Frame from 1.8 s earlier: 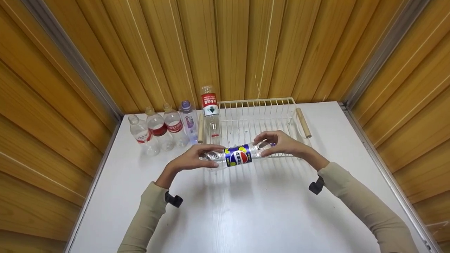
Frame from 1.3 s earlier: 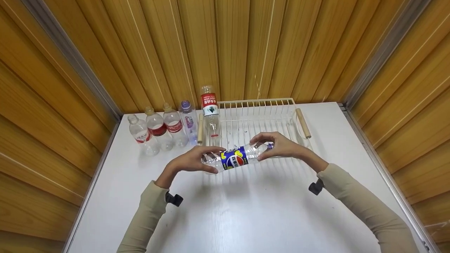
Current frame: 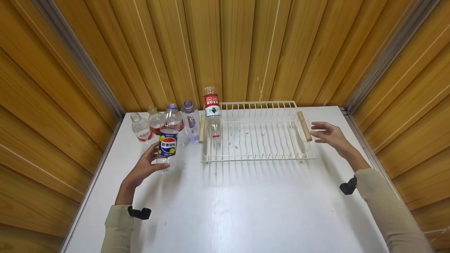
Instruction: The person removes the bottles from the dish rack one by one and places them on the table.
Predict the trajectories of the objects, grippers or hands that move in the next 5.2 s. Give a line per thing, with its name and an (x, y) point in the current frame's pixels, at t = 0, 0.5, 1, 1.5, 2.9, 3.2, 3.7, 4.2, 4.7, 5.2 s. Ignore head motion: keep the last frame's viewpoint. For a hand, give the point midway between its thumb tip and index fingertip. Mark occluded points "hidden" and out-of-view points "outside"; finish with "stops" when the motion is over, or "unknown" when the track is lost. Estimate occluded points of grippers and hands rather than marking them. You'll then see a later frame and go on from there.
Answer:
clear Pepsi bottle with blue label: (169, 141) (157, 148) (142, 150) (126, 153) hidden (128, 140) stops
left hand: (170, 154) (160, 161) (148, 163) (135, 166) unknown

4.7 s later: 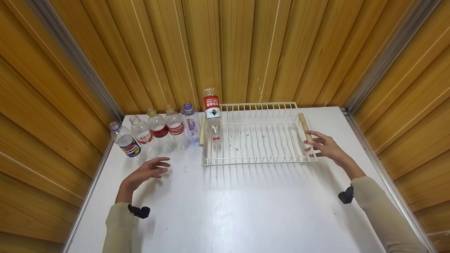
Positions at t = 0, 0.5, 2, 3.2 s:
left hand: (172, 167) (206, 148) stops
right hand: (311, 138) (312, 138) (260, 121) (217, 124)

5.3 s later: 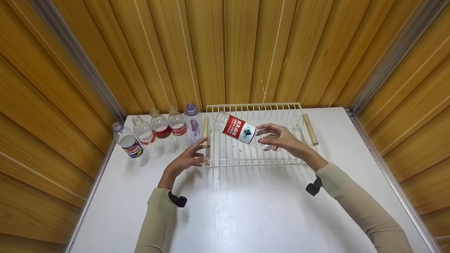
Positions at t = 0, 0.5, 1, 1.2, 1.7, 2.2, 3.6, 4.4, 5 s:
clear water bottle with red and white mountain label: (246, 133) (247, 142) (251, 144) (253, 145) (248, 152) (250, 157) (184, 147) (160, 150) (137, 157)
left hand: (211, 151) (211, 150) (210, 150) (207, 148) (226, 153) (237, 161) (179, 160) (164, 164) (147, 170)
right hand: (263, 138) (266, 140) (270, 142) (272, 143) (268, 150) (270, 155) (314, 129) (317, 137) (317, 139)

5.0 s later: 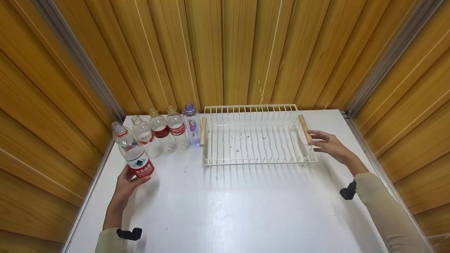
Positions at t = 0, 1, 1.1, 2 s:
clear water bottle with red and white mountain label: (136, 156) (114, 164) (113, 162) (112, 153)
left hand: (146, 169) (123, 173) (123, 172) (122, 165)

